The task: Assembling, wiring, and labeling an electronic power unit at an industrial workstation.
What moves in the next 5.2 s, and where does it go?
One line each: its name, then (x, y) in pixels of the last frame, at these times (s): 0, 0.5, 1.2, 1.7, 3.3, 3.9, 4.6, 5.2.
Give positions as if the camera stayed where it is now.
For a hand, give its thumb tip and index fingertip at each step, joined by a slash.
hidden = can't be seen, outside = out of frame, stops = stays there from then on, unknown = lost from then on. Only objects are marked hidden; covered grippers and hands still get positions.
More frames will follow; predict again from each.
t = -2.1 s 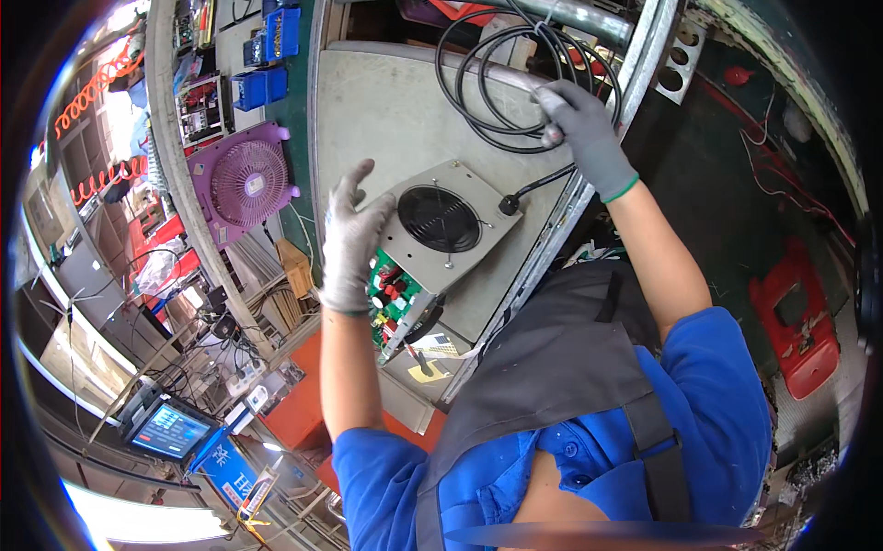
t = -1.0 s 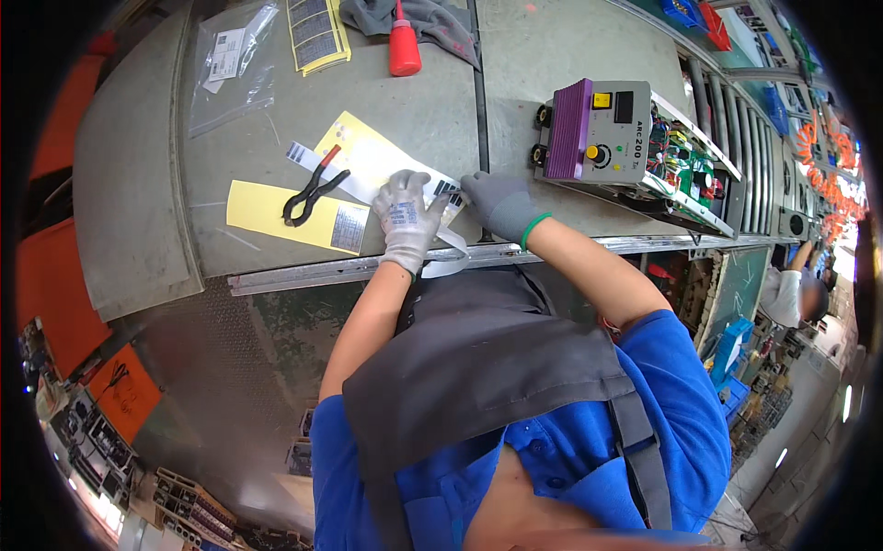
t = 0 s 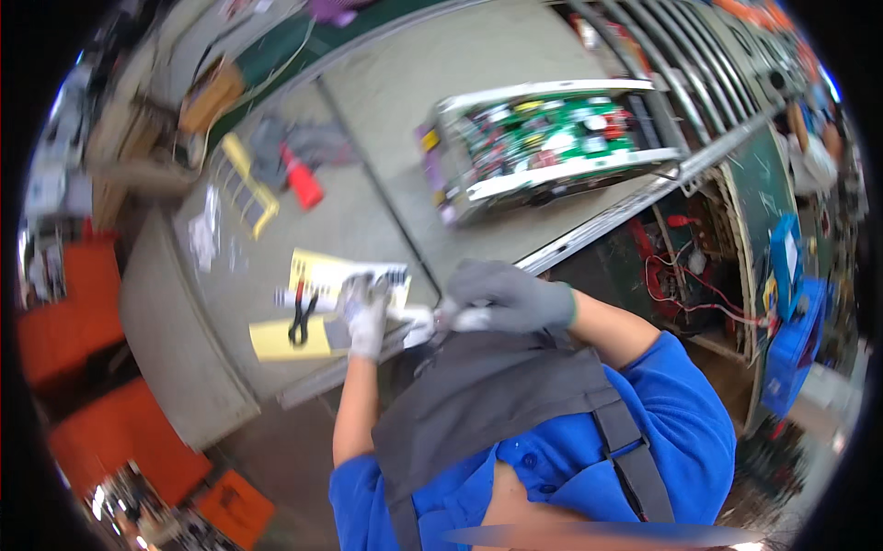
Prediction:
small black sticker: hidden hidden (613, 129) (609, 134) hidden hidden hidden (482, 20)
silver rating label: (335, 333) hidden hidden hidden hidden hidden (526, 257) (583, 107)
left hand: (385, 284)/(370, 277) (365, 132)/(352, 120) (624, 147)/(620, 126) (617, 149)/(613, 131) (355, 324)/(330, 328) (356, 342)/(351, 342) (488, 270)/(463, 232) (570, 200)/(553, 187)
right hand: (466, 325)/(453, 316) (649, 160)/(637, 162) (630, 136)/(616, 122) (622, 136)/(607, 123) (328, 322)/(328, 320) (344, 317)/(316, 321) (547, 248)/(543, 233) (598, 104)/(579, 104)

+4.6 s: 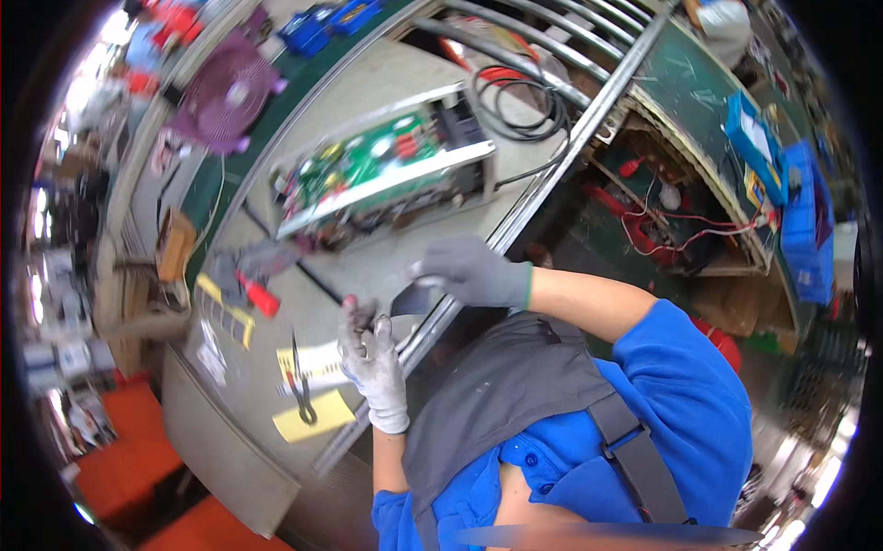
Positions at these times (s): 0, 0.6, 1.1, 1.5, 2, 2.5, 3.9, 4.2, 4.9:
grey and purple welding power unit: (386, 168) (386, 168) (354, 162) (353, 176) (355, 177) (359, 186) (399, 176) (428, 164) (398, 167)
silver rating label: (411, 299) (446, 124) (467, 102) (451, 124) (451, 143) (445, 159) hidden hidden hidden
left hand: (384, 323)/(354, 300) (463, 219)/(438, 217) (327, 164)/(354, 161) (311, 202)/(315, 187) (321, 211)/(329, 193) (326, 228)/(329, 207) (515, 147)/(512, 154) (446, 198)/(437, 197) (324, 230)/(313, 220)
right hand: (424, 283)/(414, 273) (454, 116)/(439, 125) (484, 78)/(469, 85) (459, 88)/(449, 98) (459, 111)/(449, 118) (456, 126)/(447, 132) (534, 79)/(498, 91) (524, 78)/(500, 94) (525, 35)/(499, 53)

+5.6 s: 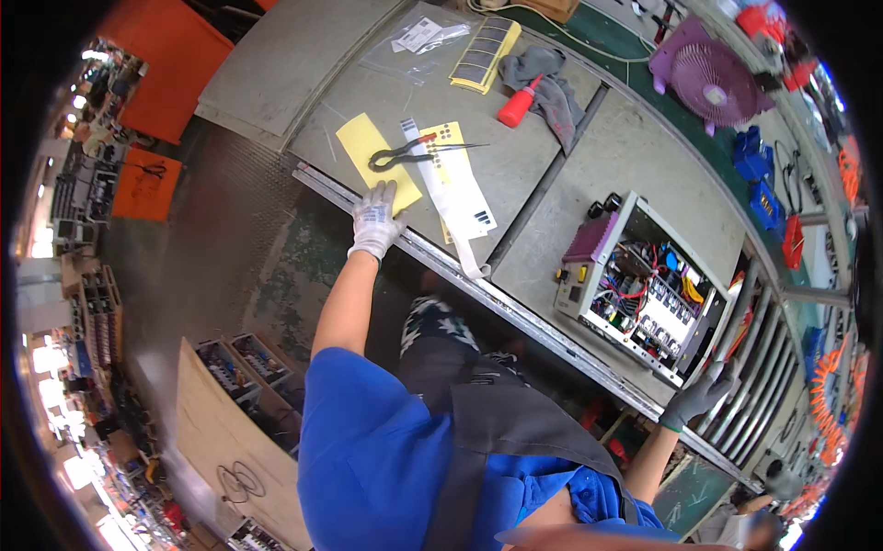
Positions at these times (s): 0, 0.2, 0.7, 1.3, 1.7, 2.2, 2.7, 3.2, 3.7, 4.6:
grey and purple welding power unit: (642, 287) (642, 287) (642, 287) (642, 287) (642, 287) (642, 287) (642, 287) (642, 287) (692, 338) (665, 313)
plain yellow backing sheet: (377, 163) (365, 148) (356, 249) hidden hidden hidden hidden hidden hidden hidden
black and red scissors: (407, 153) (407, 153) (406, 155) (397, 168) (391, 155) stops
red squeeze bottle: (516, 106) (516, 106) (516, 106) (516, 106) (517, 103) (513, 113) (515, 148) (733, 357) (725, 375) (759, 389)
left hand: (396, 215)/(385, 184) (384, 190)/(385, 180) (375, 277)/(376, 274) (402, 221)/(411, 219) (304, 216)/(301, 211) (441, 111)/(441, 104) (538, 84)/(525, 80) (564, 108)/(557, 99) (660, 293)/(671, 263) (631, 266)/(645, 213)
right hand: (721, 366)/(731, 360) (657, 277)/(668, 254) (394, 173)/(398, 141) (393, 182)/(393, 148) (510, 103)/(544, 103) (510, 123)/(545, 127) (504, 159)/(524, 153) (723, 385)/(728, 368) (724, 385)/(721, 384) (765, 391)/(767, 395)

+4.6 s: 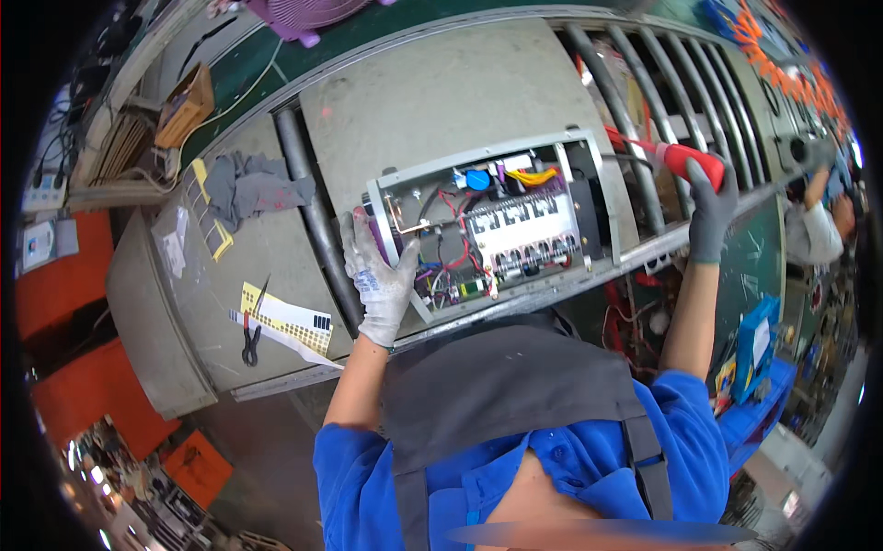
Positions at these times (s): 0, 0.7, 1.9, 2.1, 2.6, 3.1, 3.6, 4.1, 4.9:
red squeeze bottle: (686, 163) (447, 203) (442, 200) (442, 205) (503, 180) (489, 179) (455, 191) (453, 197) (582, 172)
left hand: (410, 243)/(358, 210) (425, 224)/(372, 188) (423, 221)/(372, 191) (398, 208)/(367, 189) (391, 215)/(369, 195) (393, 216)/(369, 195) (396, 222)/(371, 197) (400, 215)/(378, 195) (508, 185)/(492, 133)
right hand: (694, 160)/(704, 154) (442, 220)/(450, 181) (436, 210)/(443, 183) (437, 214)/(443, 189) (496, 188)/(510, 162) (476, 194)/(490, 162) (448, 203)/(451, 172) (445, 207)/(448, 177) (576, 177)/(597, 154)

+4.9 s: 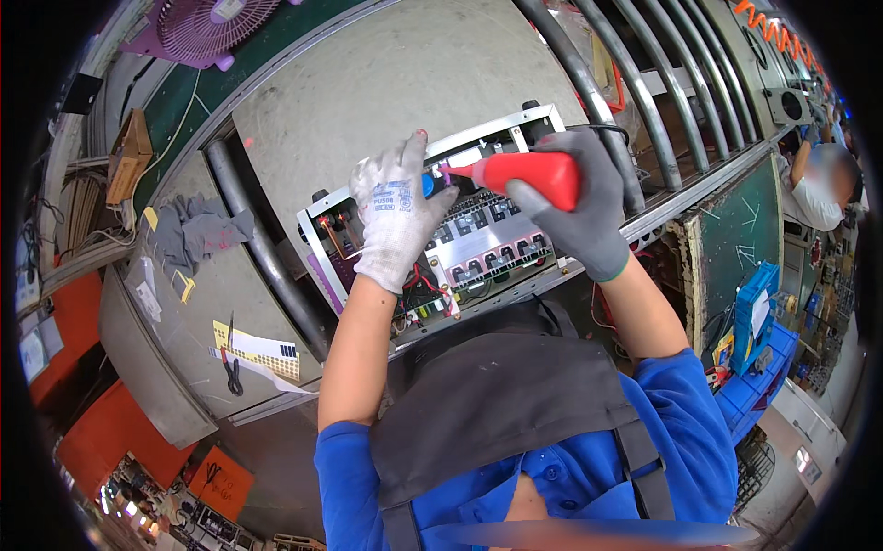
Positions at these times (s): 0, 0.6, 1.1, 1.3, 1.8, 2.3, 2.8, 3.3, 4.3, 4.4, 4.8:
grey and purple welding power unit: (441, 234) (439, 232) (442, 225) (439, 223) (439, 220) (450, 226) (468, 245) (451, 260) (450, 250) stops
red squeeze bottle: (526, 176) (517, 185) (535, 178) (532, 178) (546, 174) (585, 169) (596, 239) (524, 222) (549, 225) (550, 225) (569, 224)
left hand: (447, 192)/(419, 133) (451, 195)/(424, 137) (449, 193)/(417, 137) (449, 192)/(418, 132) (445, 192)/(415, 133) (456, 191)/(430, 128) (483, 147)/(469, 121) (482, 141)/(461, 115) stops
right hand: (517, 185)/(545, 149) (501, 199)/(526, 158) (520, 183)/(546, 155) (518, 184)/(546, 153) (526, 180)/(557, 151) (589, 170)/(608, 152) (612, 244)/(620, 224) (505, 220)/(544, 208) (531, 211)/(564, 205) (533, 209)/(564, 205) (545, 213)/(568, 198)

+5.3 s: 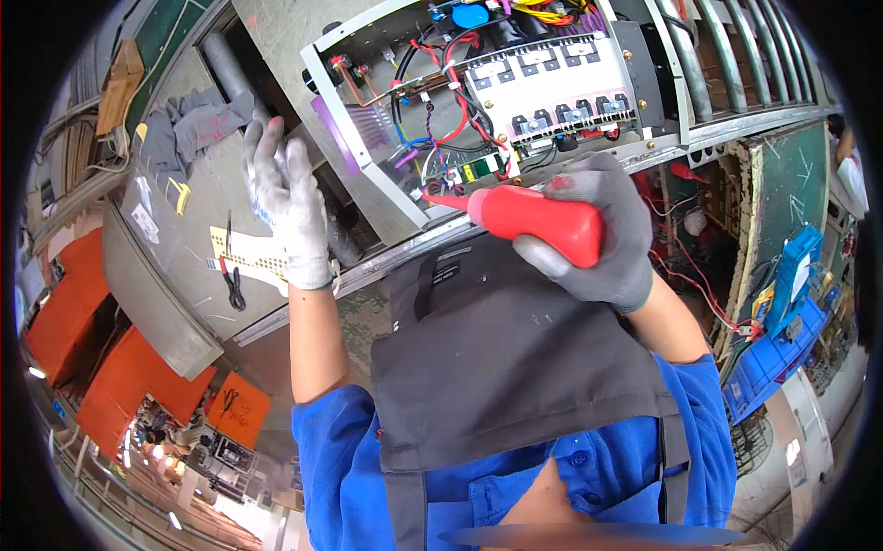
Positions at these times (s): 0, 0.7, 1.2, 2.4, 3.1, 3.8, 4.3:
red squeeze bottle: (534, 222) (517, 213) (618, 188) (655, 153) (627, 178) (655, 184) (708, 120)
left hand: (297, 146)/(283, 125) (298, 154)/(285, 135) (416, 170)/(424, 119) (457, 185)/(450, 158) (492, 183)/(473, 151) (504, 202)/(496, 177) (499, 155)/(489, 141)
right hand: (517, 239)/(550, 188) (497, 229)/(525, 187) (619, 201)/(647, 155) (682, 146)/(679, 118) (619, 183)/(648, 149) (646, 201)/(674, 166) (738, 122)/(725, 111)

